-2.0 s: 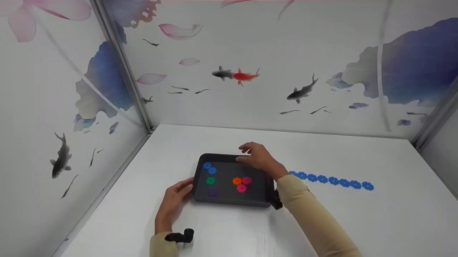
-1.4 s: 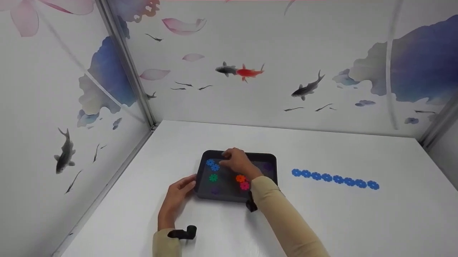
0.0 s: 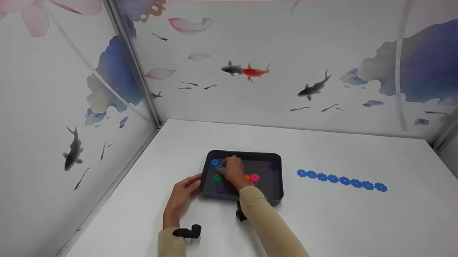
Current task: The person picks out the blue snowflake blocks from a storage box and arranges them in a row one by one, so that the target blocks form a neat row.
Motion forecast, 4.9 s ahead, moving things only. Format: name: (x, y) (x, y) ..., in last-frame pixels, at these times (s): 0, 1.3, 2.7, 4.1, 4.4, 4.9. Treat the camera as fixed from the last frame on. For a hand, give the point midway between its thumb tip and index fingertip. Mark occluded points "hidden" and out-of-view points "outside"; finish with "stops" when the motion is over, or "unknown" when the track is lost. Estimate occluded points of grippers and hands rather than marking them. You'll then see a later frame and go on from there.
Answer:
blue snowflake block: (220, 167) (229, 165) (302, 170) (390, 217) stops
right hand: (223, 168) (233, 165) (303, 173) (387, 202) (389, 214) (390, 215)

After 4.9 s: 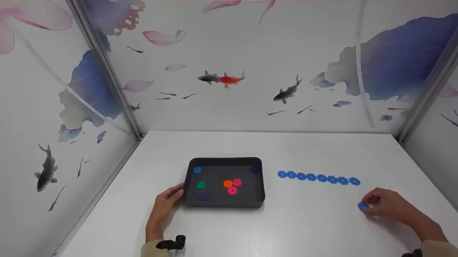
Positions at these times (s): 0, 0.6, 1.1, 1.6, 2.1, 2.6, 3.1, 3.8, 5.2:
blue snowflake block: (363, 206) (366, 190) (366, 183) stops
right hand: (363, 207) (368, 192) (369, 184) (366, 180) (325, 146) (282, 140) (246, 150) (217, 152) (203, 167)

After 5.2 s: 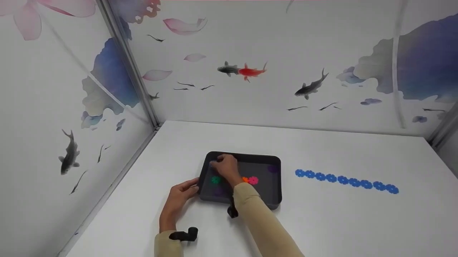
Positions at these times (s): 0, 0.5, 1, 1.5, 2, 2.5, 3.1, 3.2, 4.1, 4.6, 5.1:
blue snowflake block: hidden (214, 165) (212, 168) (213, 170) (218, 164) (229, 162) (249, 161) (255, 159) (298, 159) (317, 158) (346, 162)
right hand: (218, 161) (216, 166) (216, 169) (218, 173) (223, 166) (233, 164) (251, 162) (258, 161) (299, 160) (320, 159) (347, 163)

